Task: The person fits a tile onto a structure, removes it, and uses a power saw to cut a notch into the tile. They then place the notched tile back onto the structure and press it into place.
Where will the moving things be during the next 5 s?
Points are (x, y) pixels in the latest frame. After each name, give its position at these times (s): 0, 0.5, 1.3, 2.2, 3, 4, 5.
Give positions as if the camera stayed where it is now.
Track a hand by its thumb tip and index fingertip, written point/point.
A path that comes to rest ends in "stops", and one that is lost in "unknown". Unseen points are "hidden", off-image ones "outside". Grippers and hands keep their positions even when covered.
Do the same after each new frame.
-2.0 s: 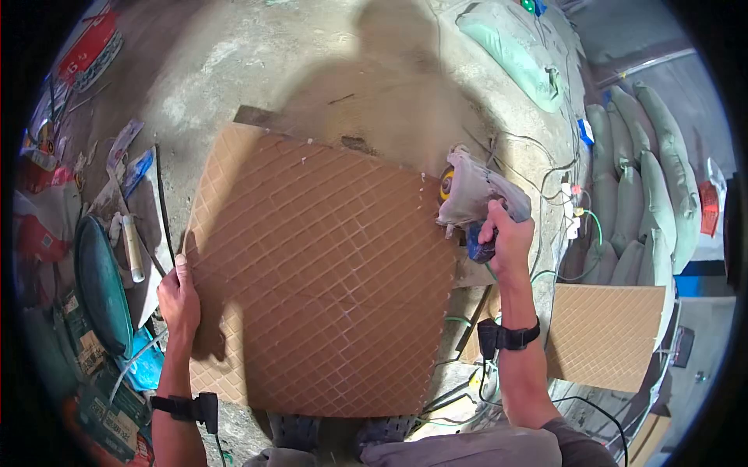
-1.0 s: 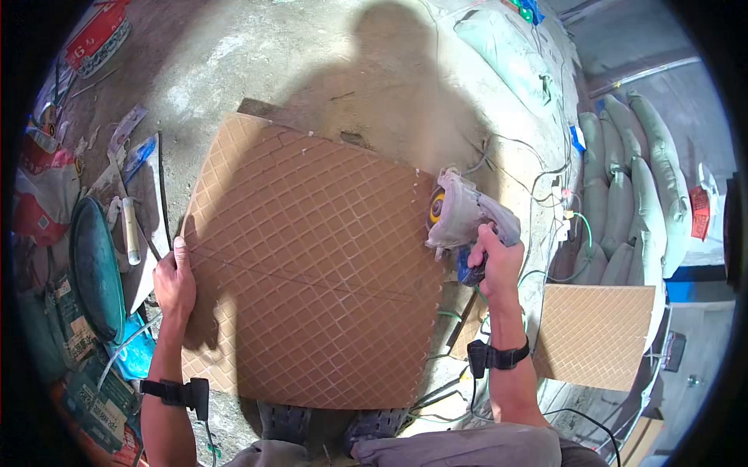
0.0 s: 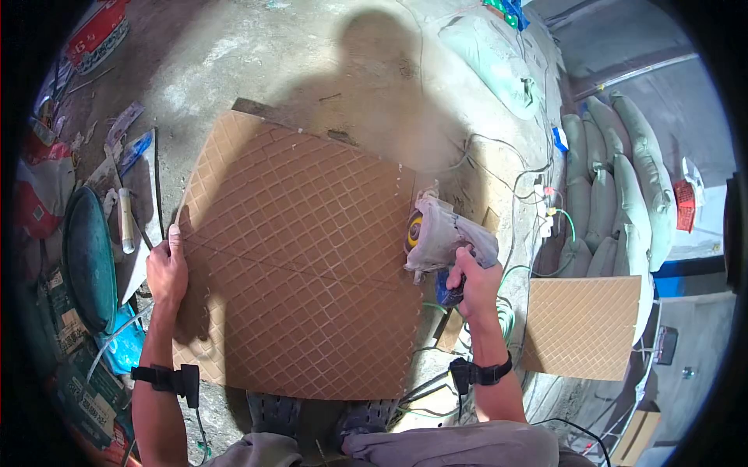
large brown lattice-backed tile: (302, 257) (299, 261) (299, 262) (307, 259) (336, 268) (361, 263) (366, 213)
handheld power saw: (449, 243) (445, 254) hidden (451, 274) (511, 317) (521, 318) (521, 318)
left hand: (175, 226)/(174, 258) (176, 225)/(174, 259) (176, 225)/(175, 259) (176, 225)/(174, 256) (173, 226)/(170, 241) (216, 404)/(217, 385) (171, 168)/(181, 173)

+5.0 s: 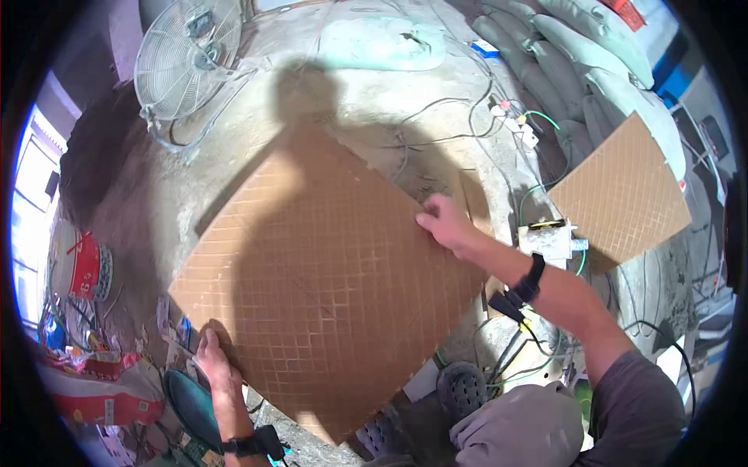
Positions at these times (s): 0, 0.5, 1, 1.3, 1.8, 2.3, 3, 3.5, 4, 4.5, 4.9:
large brown lattice-backed tile: (327, 283) (369, 298) (373, 293) (376, 296) (367, 300) (360, 302) (339, 309) (332, 311) stops
handheld power saw: (547, 244) (547, 244) (547, 244) (547, 244) (549, 249) (562, 202) (353, 195) stops
left hand: (210, 330)/(218, 328) (262, 309)/(268, 311) (262, 315)/(266, 320) (265, 324)/(266, 331) (265, 322)/(267, 330) (266, 322)/(266, 328) (268, 319)/(256, 327) stops
right hand: (418, 218)/(423, 213) (470, 274)/(472, 271) (480, 289)/(483, 279) (587, 270)/(586, 274) (575, 234)/(572, 236) (595, 203)/(587, 202) (341, 203)/(346, 202) (334, 204)/(338, 203) stops

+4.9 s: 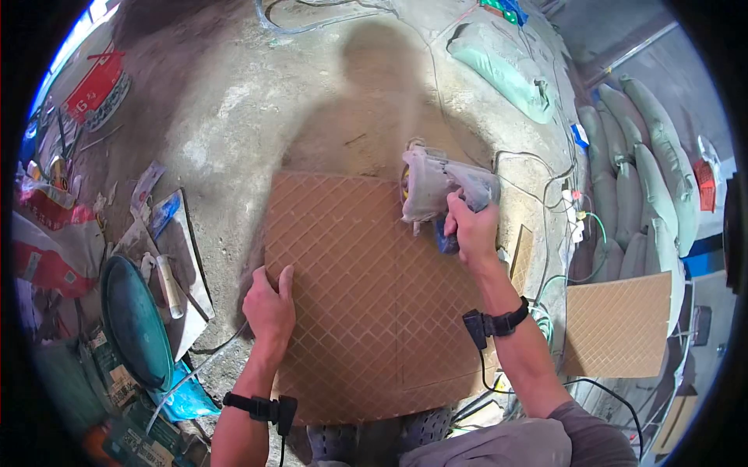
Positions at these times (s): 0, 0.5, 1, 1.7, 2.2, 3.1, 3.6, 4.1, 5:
large brown lattice-backed tile: (374, 299) (369, 298) (365, 297) (359, 302) (360, 302) (365, 305) stops
handheld power saw: (445, 190) (443, 190) (441, 191) (445, 209) (445, 225) (447, 258) (447, 278) (444, 267) (448, 300)
right hand: (452, 196)/(453, 198) (450, 193)/(452, 195) (447, 190)/(448, 195) (452, 217)/(453, 217) (452, 235)/(453, 236) (452, 276)/(456, 278) (455, 301)/(459, 300) (452, 288)/(455, 289) (456, 327)/(461, 326)

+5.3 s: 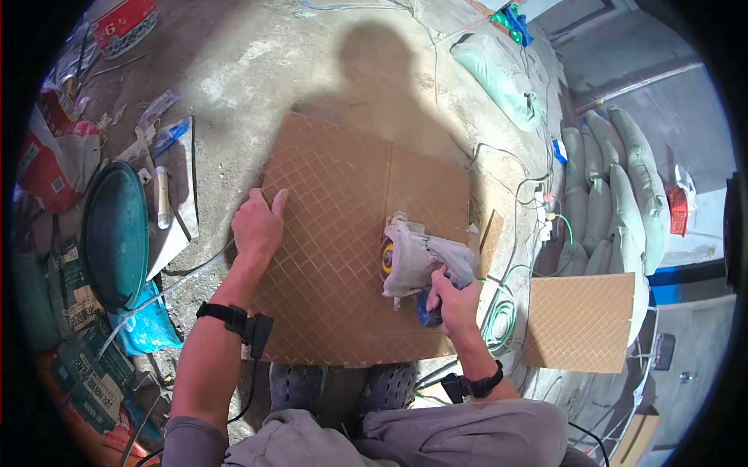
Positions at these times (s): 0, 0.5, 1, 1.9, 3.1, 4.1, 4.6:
large brown lattice-backed tile: (353, 243) (354, 246) (353, 248) (353, 253) (346, 251) (329, 251) (319, 240)
handheld power saw: (424, 263) (424, 278) (422, 282) (421, 304) (418, 318) (447, 318) (529, 301)
right hand: (436, 273)/(439, 274) (435, 291)/(438, 293) (432, 296)/(434, 297) (430, 318)/(432, 321) (425, 338)/(429, 340) (473, 340)/(470, 327) (559, 308)/(558, 309)

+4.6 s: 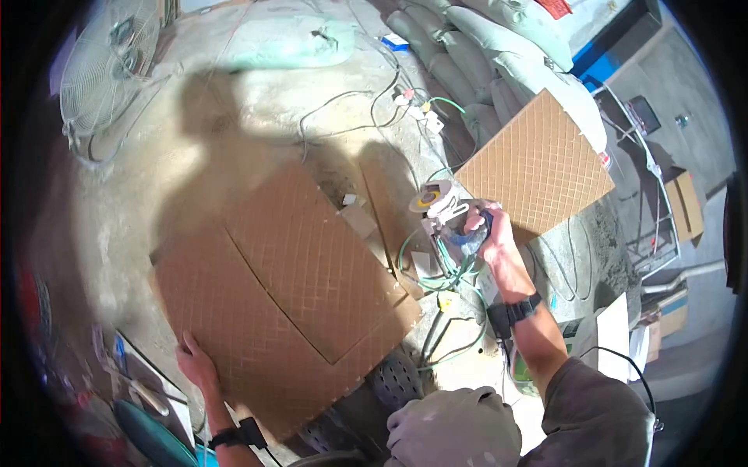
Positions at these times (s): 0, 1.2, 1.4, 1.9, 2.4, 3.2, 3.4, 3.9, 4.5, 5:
large brown lattice-backed tile: (243, 332) (226, 317) (190, 286) hidden hidden hidden hidden (702, 110) (669, 90) (630, 52)
left hand: (185, 332)/(189, 344) (167, 327)/(176, 344) (105, 295)/(112, 303) unknown
right hand: (484, 202)/(483, 205) (421, 305)/(420, 312) (461, 291)/(459, 302) unknown

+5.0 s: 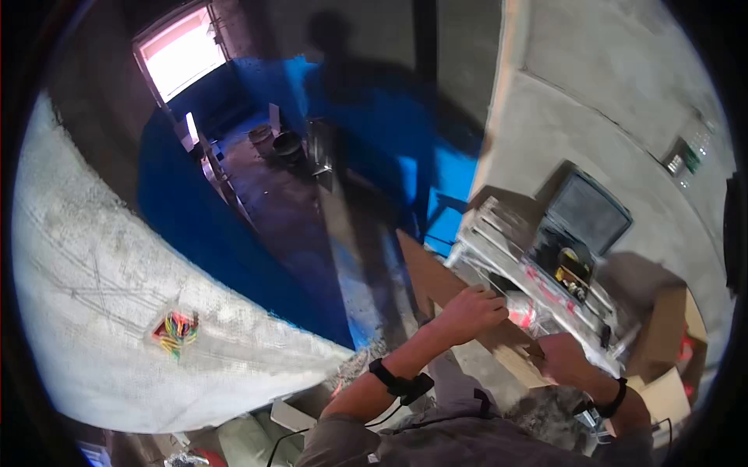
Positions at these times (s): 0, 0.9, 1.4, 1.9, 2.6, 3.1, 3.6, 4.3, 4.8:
large brown lattice-backed tile: (462, 301) (287, 106) (241, 93) (207, 96) (182, 120) (172, 120) (169, 134) stops
left hand: (490, 319)/(499, 312) (271, 117)/(275, 118) (226, 100)/(229, 100) (193, 100)/(196, 103) (168, 119)/(170, 125) (162, 121)/(165, 121) (159, 133)/(161, 136) (160, 134)/(161, 141) (161, 137)/(163, 144)
right hand: (531, 362)/(537, 354) (308, 105)/(312, 107) (268, 93)/(271, 96) (258, 92)/(260, 94) (252, 106)/(254, 106) (239, 103)/(240, 104) (228, 101)/(229, 101) (217, 101)/(218, 101) (216, 101)/(217, 101)

